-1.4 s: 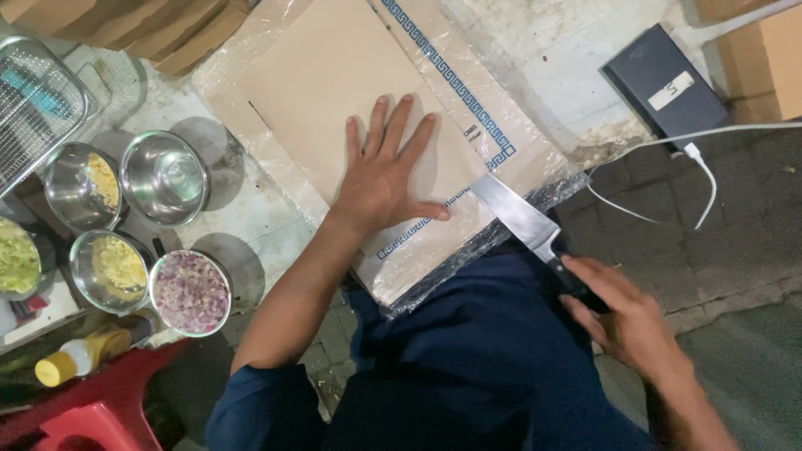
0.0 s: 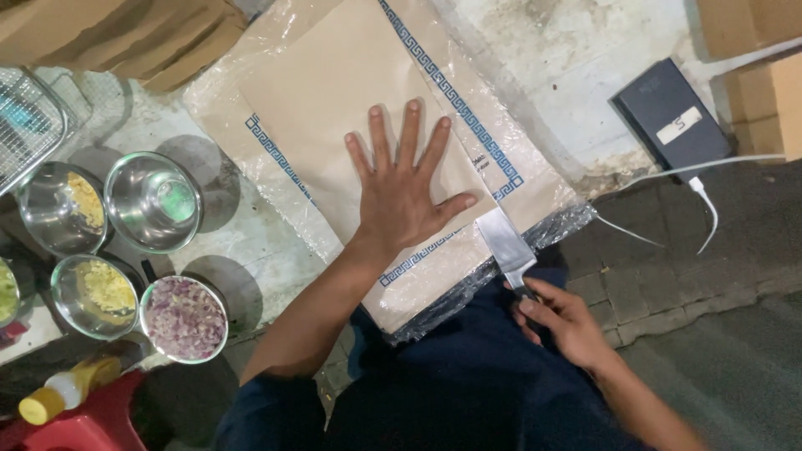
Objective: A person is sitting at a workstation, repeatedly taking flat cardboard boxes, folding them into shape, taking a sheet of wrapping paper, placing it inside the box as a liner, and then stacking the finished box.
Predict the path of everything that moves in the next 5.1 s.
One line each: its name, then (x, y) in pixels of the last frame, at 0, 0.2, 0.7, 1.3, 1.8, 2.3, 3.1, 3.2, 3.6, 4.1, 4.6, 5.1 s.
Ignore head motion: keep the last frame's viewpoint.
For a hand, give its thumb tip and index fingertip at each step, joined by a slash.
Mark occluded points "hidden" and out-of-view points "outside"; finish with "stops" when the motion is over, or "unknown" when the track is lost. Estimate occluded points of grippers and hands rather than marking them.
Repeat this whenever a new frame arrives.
chef's knife with black handle: (508, 248) (510, 258) (507, 256) (522, 275) (511, 259) (522, 277) (506, 248) (511, 259) (510, 263) (507, 249) stops
brown wrapping paper sheets: (361, 132) (374, 149) (378, 158) (386, 182) (388, 182) (396, 211) (392, 213) (395, 220) (396, 227) (398, 227) (399, 228) (406, 240)
left hand: (478, 198)/(444, 116) (483, 215)/(455, 132) (487, 223)/(459, 140) (493, 243)/(457, 160) (490, 237)/(453, 152) (489, 257)/(454, 175) (478, 236)/(438, 155) (479, 242)/(441, 160) (471, 218)/(439, 142) (473, 221)/(436, 143) (470, 222)/(441, 140) (474, 210)/(448, 127)
right hand: (519, 300)/(502, 281) (524, 314)/(508, 295) (521, 308)/(507, 291) (539, 327)/(521, 313) (517, 307)/(502, 287) (533, 325)/(522, 301) (511, 308)/(499, 296) (518, 313)/(507, 295) (515, 314)/(501, 294) (511, 310)/(499, 286) stops

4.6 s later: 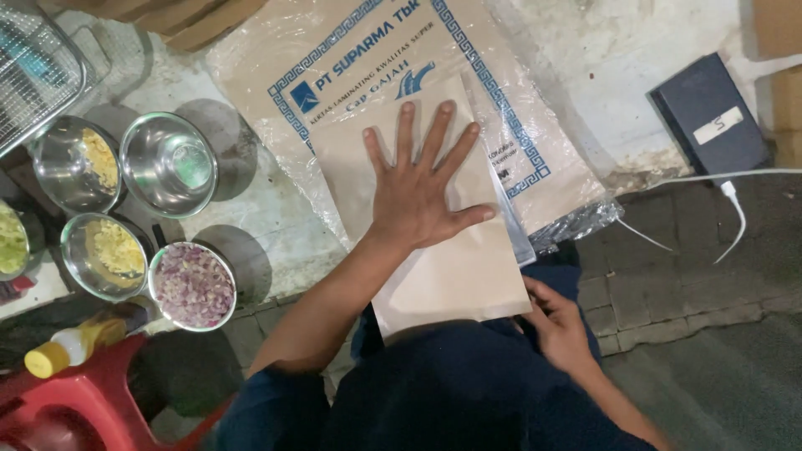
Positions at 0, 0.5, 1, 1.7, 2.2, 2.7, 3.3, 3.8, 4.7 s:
chef's knife with black handle: (520, 241) (522, 242) (516, 225) (518, 224) (515, 223) (605, 181) outside outside hidden
brown wrapping paper sheets: (421, 208) (428, 220) (432, 223) (425, 221) (425, 224) (421, 225) (395, 132) (399, 114) (405, 49)
left hand: (495, 207)/(473, 119) (500, 195)/(483, 105) (497, 184)/(482, 96) (498, 194)/(488, 104) (498, 198)/(495, 112) (458, 150)/(467, 86) (264, 86)/(258, 77) (276, 152)/(272, 142) (259, 117)/(284, 92)
right hand: (519, 295)/(507, 274) (524, 297)/(509, 275) (516, 283)/(502, 258) (513, 283)/(504, 256) (513, 276)/(508, 255) (581, 270)/(583, 233) (589, 90)/(606, 17) (551, 64)/(570, 16) (545, 126)/(532, 154)

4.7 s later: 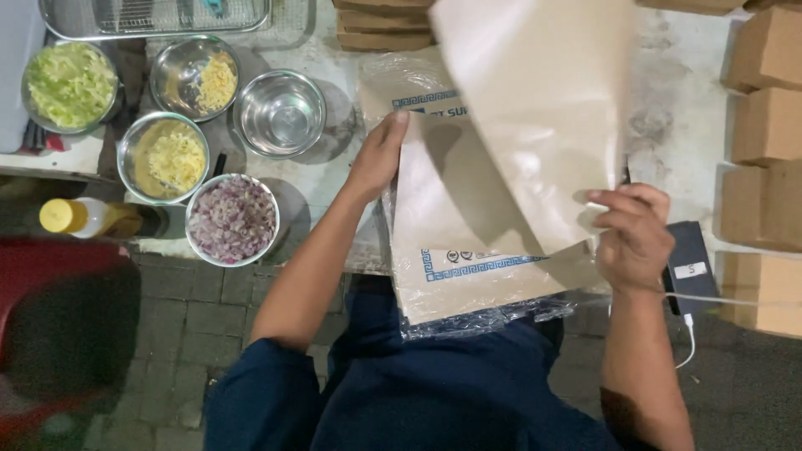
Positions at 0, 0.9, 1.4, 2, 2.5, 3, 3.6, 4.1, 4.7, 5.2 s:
brown wrapping paper sheets: (533, 119) (514, 179) (516, 182) (506, 188) (501, 200) (498, 202) (563, 202) (533, 162) (550, 202) (544, 214)
left hand: (402, 113)/(407, 110) (429, 159)/(429, 118) (462, 118)/(448, 115) (404, 175)/(400, 171) (407, 196)/(400, 183) (410, 180)/(385, 158) (433, 146)/(431, 132) (427, 168)/(427, 144) (445, 198)/(433, 182) (448, 186)/(452, 176)

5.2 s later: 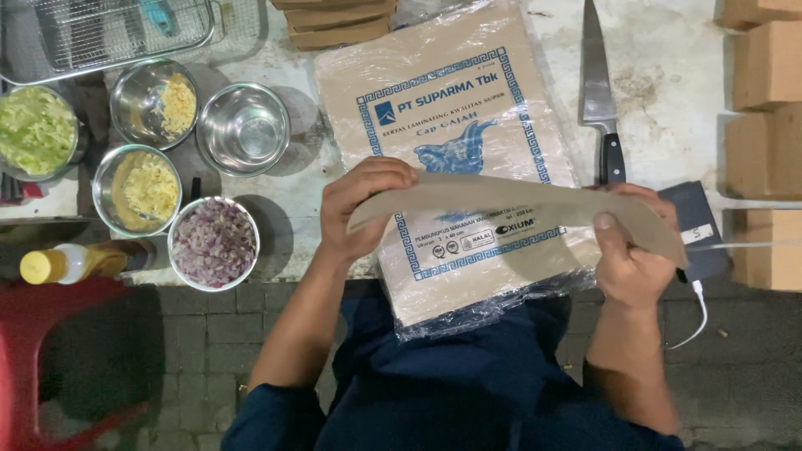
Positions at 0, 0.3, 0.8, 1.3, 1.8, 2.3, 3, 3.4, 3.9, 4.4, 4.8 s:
brown wrapping paper sheets: (520, 203) (481, 185) (467, 193) (475, 188) (467, 173) (458, 183) (454, 174) (455, 169) (459, 182) (457, 184) (459, 191)
left hand: (409, 190)/(414, 177) (384, 202)/(397, 208) (368, 208)/(380, 205) (513, 286)/(509, 236) (458, 254)/(465, 256) (423, 258)/(427, 253) (417, 233)/(395, 211) (420, 239)/(401, 207) (421, 252)/(397, 219) (422, 251)/(422, 198) (417, 254)/(422, 202)
right hand: (603, 214)/(618, 209) (569, 247)/(571, 222) (551, 229)/(531, 219) (572, 228)/(536, 221) (535, 248)/(560, 197) (550, 202)/(553, 193) (526, 187)/(542, 187) (533, 195)/(545, 183) (537, 211)/(545, 195) (543, 198)/(546, 188) (540, 204)/(541, 207)

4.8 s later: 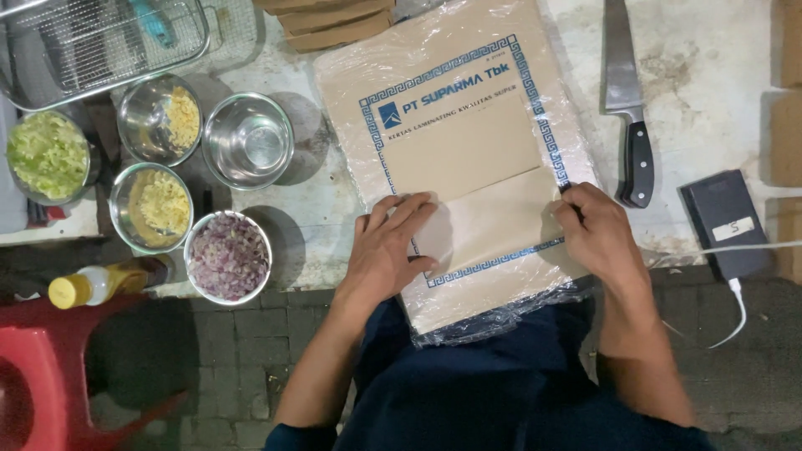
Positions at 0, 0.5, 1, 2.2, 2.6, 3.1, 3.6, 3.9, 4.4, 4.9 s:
brown wrapping paper sheets: (471, 194) (470, 187) (470, 186) (470, 194) (470, 193) (477, 183) (490, 192) (485, 167) (474, 160) (482, 156)
left hand: (429, 263)/(432, 208) (429, 264)/(431, 206) (436, 271)/(465, 222) (433, 281)/(424, 211) (467, 302)/(451, 234) (430, 274)/(443, 237) (406, 248)/(424, 222) (421, 215)/(406, 212) (423, 195)/(410, 157) (486, 184)/(489, 148)
right hand: (558, 204)/(560, 207) (553, 200)/(560, 218) (551, 200)/(564, 212) (539, 228)/(543, 170) (548, 251)/(568, 194) (548, 242)/(558, 183) (548, 228)/(540, 196) (550, 190)/(564, 182) (537, 173)/(547, 158) (533, 181)/(546, 145)

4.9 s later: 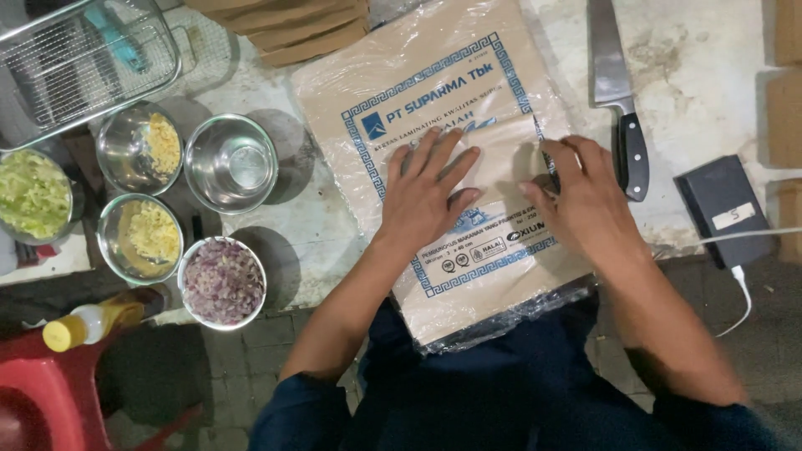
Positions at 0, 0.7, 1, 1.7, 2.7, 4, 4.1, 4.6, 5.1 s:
chef's knife with black handle: (615, 93) (615, 93) (615, 93) (634, 158) (581, 302) (551, 285) (554, 286) (550, 289) (554, 294)
brown wrapping paper sheets: (470, 163) (457, 176) (451, 170) (496, 196) (528, 212) (509, 215) (510, 214) (516, 220) (529, 231)
left hand: (477, 191)/(477, 153) (431, 227)/(412, 161) (449, 249)/(391, 184) (469, 242)/(498, 188) (505, 252)/(509, 206) (569, 256)/(564, 179) (570, 258)/(565, 179) (576, 268)/(567, 186) (575, 285)/(582, 206)
right hand: (524, 185)/(534, 147) (493, 200)/(499, 131) (595, 170)/(623, 105) (625, 226)/(660, 203) (605, 364)/(610, 333) (546, 342)/(541, 324) (548, 343)/(543, 323) (549, 345)/(545, 324) (546, 356)/(541, 337)

